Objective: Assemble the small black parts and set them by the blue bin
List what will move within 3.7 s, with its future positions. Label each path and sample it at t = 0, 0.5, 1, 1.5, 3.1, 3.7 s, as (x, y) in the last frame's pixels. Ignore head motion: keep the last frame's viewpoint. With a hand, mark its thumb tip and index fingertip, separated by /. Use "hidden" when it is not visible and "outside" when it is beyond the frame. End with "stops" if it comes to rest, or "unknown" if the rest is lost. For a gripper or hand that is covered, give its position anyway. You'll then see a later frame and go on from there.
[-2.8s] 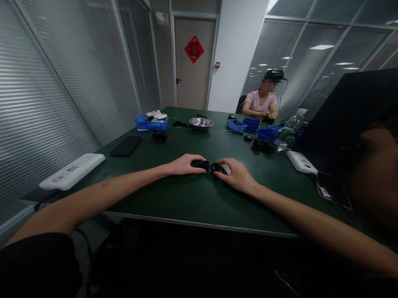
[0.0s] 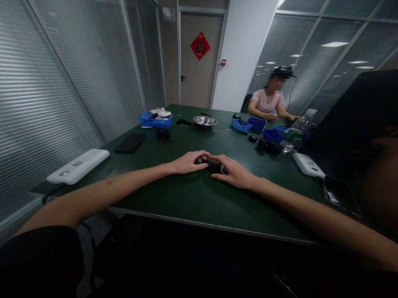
small black cylindrical housing: (203, 161) (207, 161) (210, 161) (209, 163) (175, 136) (175, 136)
small black round cap: (215, 167) (223, 171) (223, 159) (214, 161) (175, 133) (175, 133)
left hand: (207, 166)/(212, 158) (206, 162)/(212, 158) (208, 167)/(212, 157) (207, 167)/(209, 155) (204, 180)/(203, 184) (205, 179)/(205, 183)
right hand: (214, 176)/(209, 159) (226, 171)/(219, 168) (225, 158)/(224, 155) (214, 166)/(213, 155) unknown

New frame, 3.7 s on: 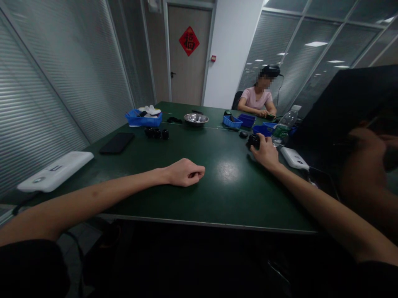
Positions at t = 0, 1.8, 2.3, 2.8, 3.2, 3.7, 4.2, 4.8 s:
left hand: (197, 178)/(197, 182) (196, 164)/(199, 163) (198, 165)/(199, 164) (206, 172)/(208, 163) (204, 168)/(207, 166) (207, 168)/(210, 163) (206, 169)/(210, 164) (206, 172)/(211, 165)

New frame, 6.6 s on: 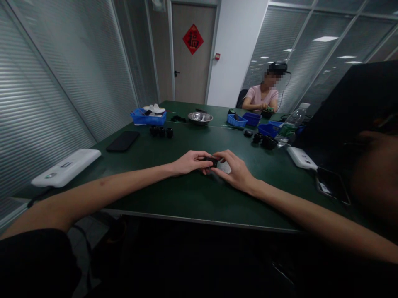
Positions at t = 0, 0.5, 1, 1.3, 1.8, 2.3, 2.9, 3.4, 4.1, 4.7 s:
right hand: (214, 171)/(212, 159) (213, 171)/(212, 161) (214, 171)/(213, 162) (215, 170)/(215, 158) (216, 169)/(217, 160) (218, 161)/(224, 177) (215, 168)/(218, 175) (213, 173)/(219, 174) (214, 167)/(220, 173) (212, 173)/(220, 175)

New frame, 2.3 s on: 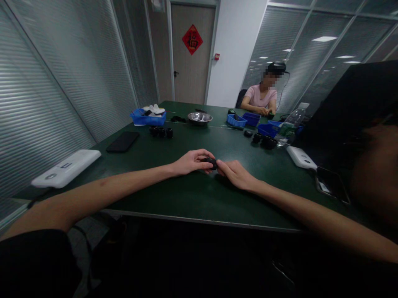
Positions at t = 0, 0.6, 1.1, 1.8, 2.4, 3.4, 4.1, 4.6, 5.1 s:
right hand: (218, 161)/(224, 177) (215, 168)/(218, 175) (213, 173)/(219, 174) (214, 167)/(220, 173) (212, 173)/(220, 175) (211, 173)/(219, 172) (216, 164)/(218, 174) (212, 172)/(219, 169) (213, 167)/(218, 170)

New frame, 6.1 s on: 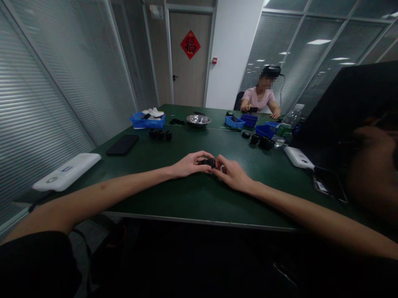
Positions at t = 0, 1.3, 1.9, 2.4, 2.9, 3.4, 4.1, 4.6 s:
right hand: (211, 171)/(217, 169) (212, 171)/(212, 163) stops

